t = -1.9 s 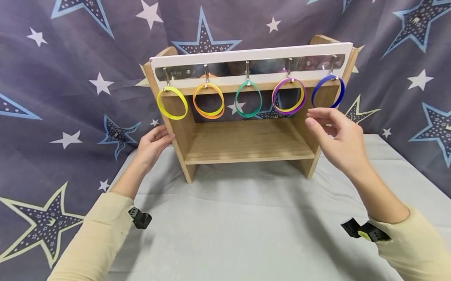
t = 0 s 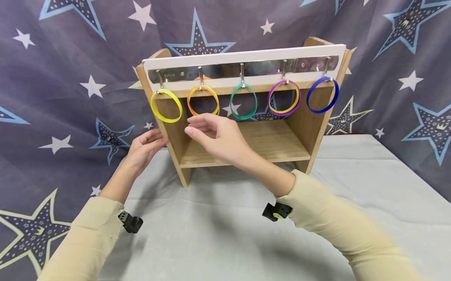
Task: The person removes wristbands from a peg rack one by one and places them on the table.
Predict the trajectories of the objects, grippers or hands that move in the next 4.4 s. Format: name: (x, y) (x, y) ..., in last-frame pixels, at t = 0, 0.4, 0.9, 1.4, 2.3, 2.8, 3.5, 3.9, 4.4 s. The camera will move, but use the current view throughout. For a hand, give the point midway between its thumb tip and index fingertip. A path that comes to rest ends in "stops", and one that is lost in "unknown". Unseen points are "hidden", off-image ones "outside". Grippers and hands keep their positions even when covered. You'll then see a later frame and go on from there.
yellow wristband: (166, 105) (166, 105) (166, 105) (166, 105) (165, 107) (164, 108) (159, 107) (157, 108) (156, 124)
right hand: (184, 127) (181, 120) (179, 116) (177, 114) (168, 111) (167, 108) (168, 105) (168, 108) (169, 119)

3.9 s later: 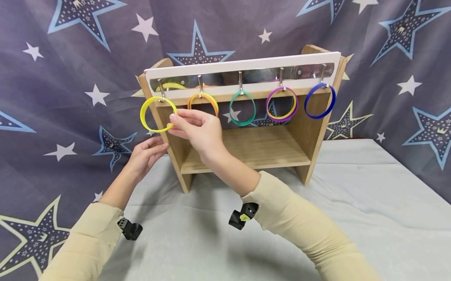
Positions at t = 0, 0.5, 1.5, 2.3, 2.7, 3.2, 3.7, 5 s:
yellow wristband: (159, 115) (158, 130) (174, 152) (183, 163) (186, 169) (188, 182) (188, 195) (185, 216)
right hand: (169, 115) (170, 125) (182, 149) (190, 159) (192, 165) (193, 178) (193, 190) (187, 210)

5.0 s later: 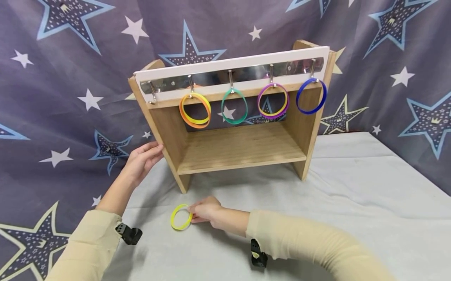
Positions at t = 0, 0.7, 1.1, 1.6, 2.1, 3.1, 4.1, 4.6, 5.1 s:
right hand: (184, 210) (193, 206) (205, 196) (215, 180) (218, 163) (207, 129) (205, 126) (203, 122) (199, 113)

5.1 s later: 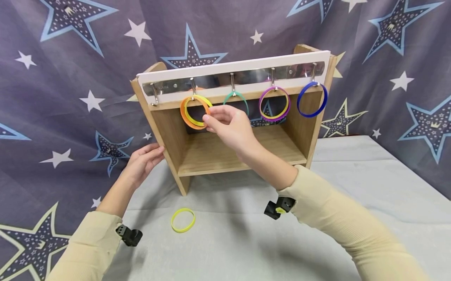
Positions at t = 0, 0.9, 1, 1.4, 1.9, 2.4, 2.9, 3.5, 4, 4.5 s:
orange wristband: (195, 112) (186, 111) (185, 111) (187, 123) (195, 145) (199, 160) (203, 176) (209, 192) (211, 207) (210, 213)
right hand: (201, 115) (196, 106) (196, 106) (197, 117) (202, 136) (204, 151) (207, 166) (209, 183) (213, 197) (212, 204)

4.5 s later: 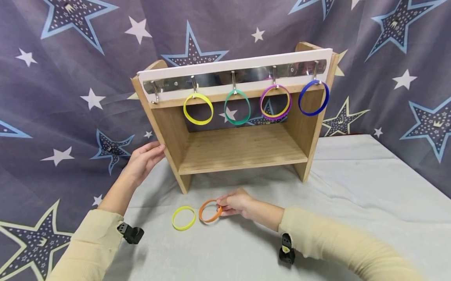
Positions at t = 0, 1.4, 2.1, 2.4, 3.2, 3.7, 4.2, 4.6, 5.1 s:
right hand: (212, 203) (210, 207) (213, 206) (216, 204) (216, 185) (214, 166) (216, 147) (215, 138) (215, 127)

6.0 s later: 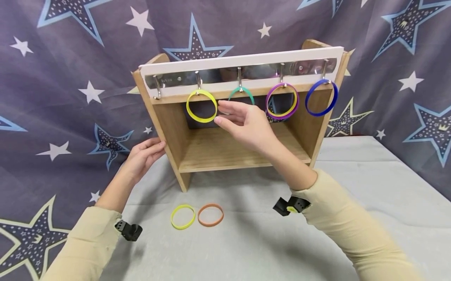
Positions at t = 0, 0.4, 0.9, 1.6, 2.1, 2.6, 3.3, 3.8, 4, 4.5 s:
yellow wristband: (202, 106) (199, 106) (197, 108) (196, 109) (194, 111) (201, 126) (211, 145) (213, 159) (215, 164) (223, 167)
right hand: (212, 112) (208, 110) (201, 108) (201, 106) (201, 110) (208, 120) (218, 140) (220, 154) (222, 157) (229, 162)

